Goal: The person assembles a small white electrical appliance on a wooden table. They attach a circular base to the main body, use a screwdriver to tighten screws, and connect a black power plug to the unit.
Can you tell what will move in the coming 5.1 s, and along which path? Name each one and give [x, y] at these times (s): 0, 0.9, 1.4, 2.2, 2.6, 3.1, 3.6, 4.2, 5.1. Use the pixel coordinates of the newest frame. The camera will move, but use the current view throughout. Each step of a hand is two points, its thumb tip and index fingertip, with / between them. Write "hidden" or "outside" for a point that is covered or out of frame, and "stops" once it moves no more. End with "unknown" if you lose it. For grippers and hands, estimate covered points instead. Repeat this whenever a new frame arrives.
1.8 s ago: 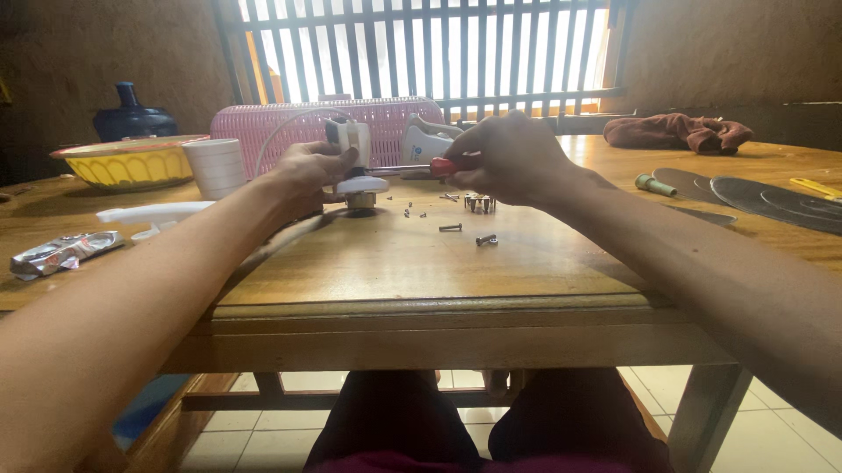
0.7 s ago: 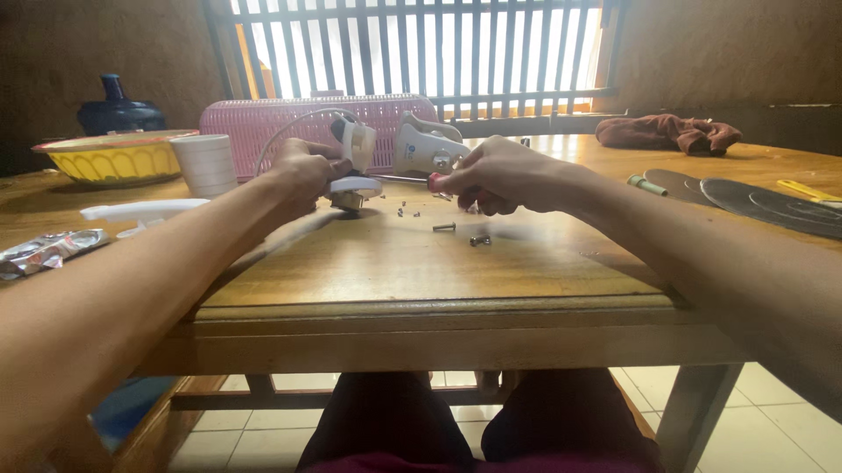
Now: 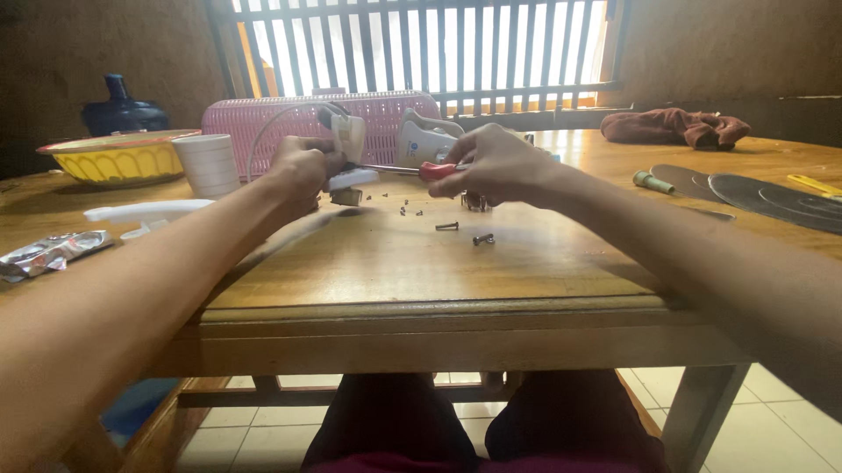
white appliance motor assembly with round base and cord: [346, 156] [345, 149] [346, 151] [348, 153] [347, 157] [347, 150] [346, 147] [402, 140] [353, 160]
left hand: [343, 154]/[348, 152] [344, 143]/[351, 140] [343, 147]/[350, 148] [340, 150]/[348, 146] [343, 149]/[354, 149] [343, 145]/[351, 143] [340, 144]/[353, 137] [376, 153]/[395, 149] [356, 159]/[363, 163]
right hand: [429, 182]/[443, 185] [431, 175]/[442, 175] [438, 181]/[448, 169] [433, 174]/[444, 173] [437, 183]/[451, 189] [431, 172]/[449, 195] [441, 184]/[445, 167] [435, 173]/[449, 187] [425, 190]/[444, 195]

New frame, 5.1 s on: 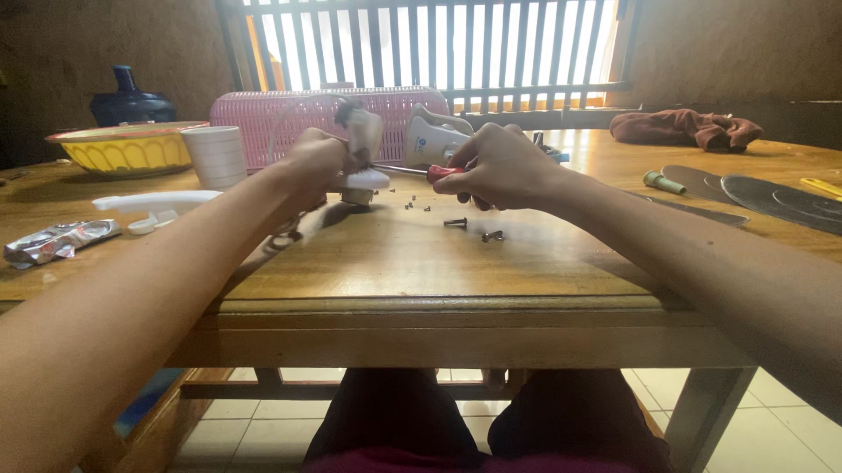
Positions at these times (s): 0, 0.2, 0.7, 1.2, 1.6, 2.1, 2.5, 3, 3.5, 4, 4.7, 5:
white appliance motor assembly with round base and cord: [360, 155] [353, 157] [354, 158] [353, 155] [356, 155] [373, 119] [336, 135] [339, 138] [351, 143] [353, 144] [363, 146] [372, 152]
red-handled screwdriver: [439, 173] [441, 172] [441, 171] [441, 165] [440, 176] [454, 150] [476, 167] [478, 148] [480, 161] [484, 174] [511, 177] [514, 185]
left hand: [364, 154]/[370, 159] [351, 146]/[354, 154] [355, 151]/[362, 159] [359, 148]/[364, 158] [351, 160]/[353, 157] [368, 122]/[385, 115] [317, 119]/[348, 125] [320, 126]/[344, 133] [345, 126]/[361, 137] [350, 128]/[365, 135] [365, 138]/[370, 141] [369, 168]/[381, 147]
right hand: [433, 186]/[451, 191] [440, 186]/[451, 185] [440, 185]/[449, 175] [434, 171]/[449, 172] [438, 178]/[455, 198] [450, 157]/[464, 178] [470, 170]/[488, 181] [477, 148]/[482, 169] [479, 183]/[491, 187] [485, 199]/[489, 186] [503, 185]/[525, 183] [498, 162]/[512, 165]

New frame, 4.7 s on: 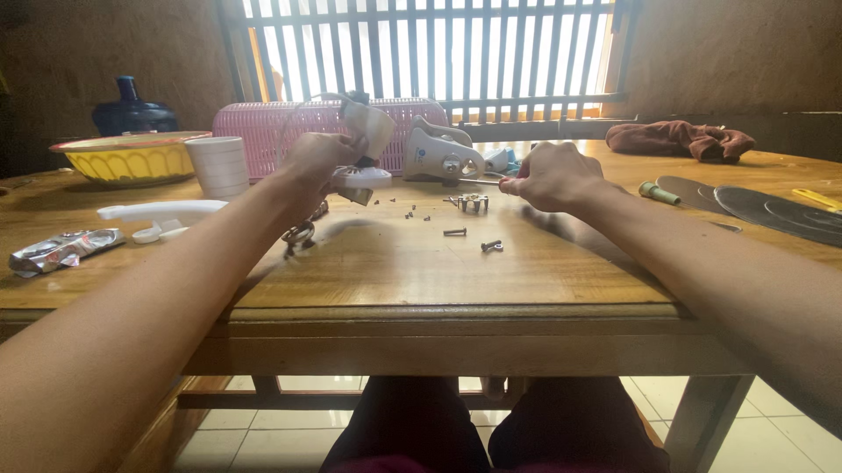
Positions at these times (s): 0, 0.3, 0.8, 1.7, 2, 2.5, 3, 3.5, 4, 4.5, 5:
white appliance motor assembly with round base and cord: [362, 152] [371, 158] [376, 138] [379, 145] [378, 148] [375, 155] [383, 155] [383, 159] [384, 159] [381, 162] [374, 164]
red-handled screwdriver: [508, 183] [542, 186] stops
left hand: [363, 145]/[369, 147] [368, 174]/[380, 153] [374, 150]/[376, 127] [388, 153]/[381, 138] [385, 155]/[380, 138] [378, 160]/[385, 143] [380, 164]/[372, 139] [381, 164]/[382, 137] [385, 164]/[382, 135] [388, 148]/[388, 143] [370, 159]/[376, 157]
right hand: [501, 191]/[522, 189] [495, 168]/[510, 171] [406, 100]/[409, 115] [377, 144]/[388, 119] [376, 134]/[387, 115] [378, 137]/[388, 131] [392, 116]/[415, 119] [382, 130]/[403, 128] [386, 126]/[394, 110] [389, 126]/[398, 116] [368, 175]/[359, 114]

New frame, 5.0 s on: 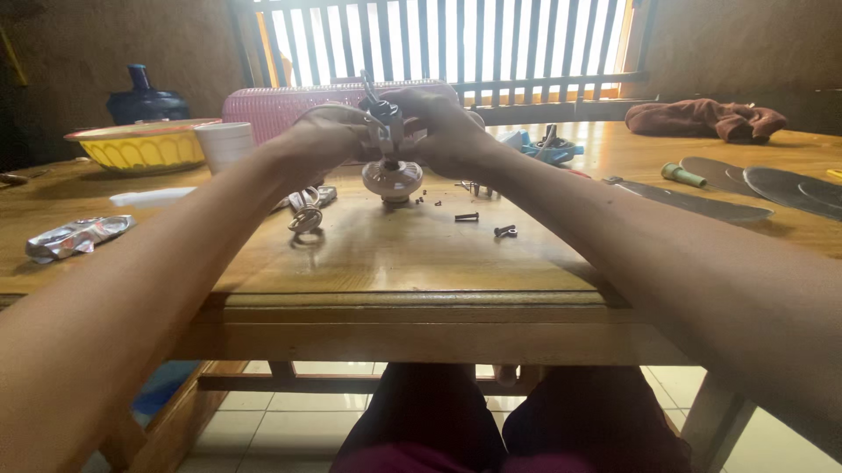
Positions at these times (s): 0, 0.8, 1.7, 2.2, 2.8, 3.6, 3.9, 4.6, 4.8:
left hand: [385, 144]/[391, 142] [366, 110]/[343, 97] [377, 116]/[365, 115] [375, 145]/[371, 133] [378, 149]/[374, 133] [375, 140]/[369, 130] [368, 143]/[371, 136] [366, 155]/[359, 139] [367, 152]/[357, 140]
right hand: [383, 161]/[373, 98] [361, 141]/[401, 110] [358, 157]/[373, 116] [363, 147]/[374, 125] [370, 151]/[369, 124] [391, 128]/[378, 102] [404, 132]/[396, 109] [408, 142]/[406, 121] [408, 143]/[404, 120]

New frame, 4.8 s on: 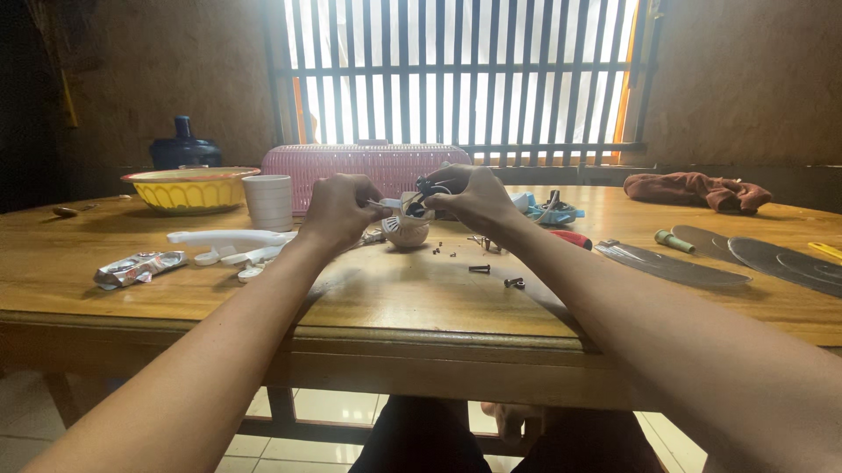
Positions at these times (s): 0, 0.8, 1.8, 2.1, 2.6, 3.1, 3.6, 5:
left hand: [390, 211]/[382, 200] [392, 210]/[377, 213] [373, 187]/[372, 200] [355, 187]/[361, 198] [345, 175]/[341, 179] [395, 195]/[393, 171] [378, 188]/[382, 172] [388, 184]/[383, 184]
right hand: [427, 205]/[424, 185] [424, 207]/[422, 188] [405, 224]/[413, 193] [404, 217]/[413, 189] [407, 213]/[414, 180] [403, 216]/[406, 175] [408, 197]/[413, 186] [403, 184]/[417, 178]

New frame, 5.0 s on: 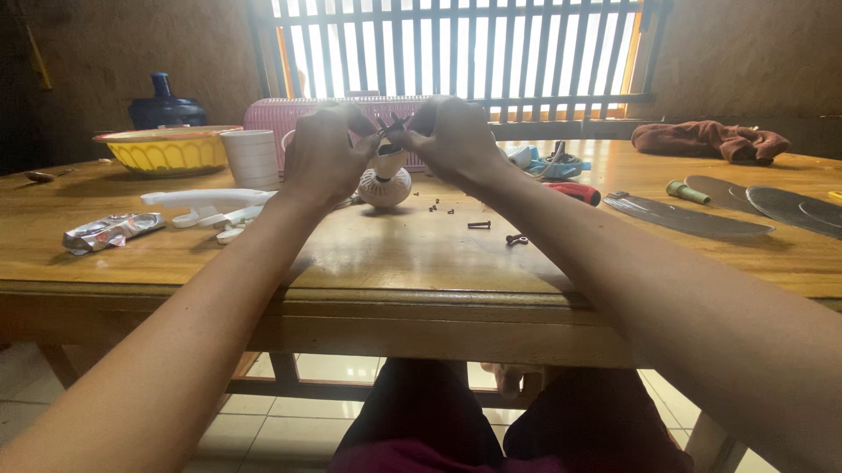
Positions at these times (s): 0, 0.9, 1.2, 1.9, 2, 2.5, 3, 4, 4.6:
right hand: [392, 137]/[409, 130] [392, 140]/[394, 138] [389, 133]/[393, 133] [390, 141]/[401, 140] [390, 144]/[402, 143] [388, 146]/[392, 140] [393, 145]/[400, 141] [387, 152]/[392, 150] [386, 155]/[394, 147]

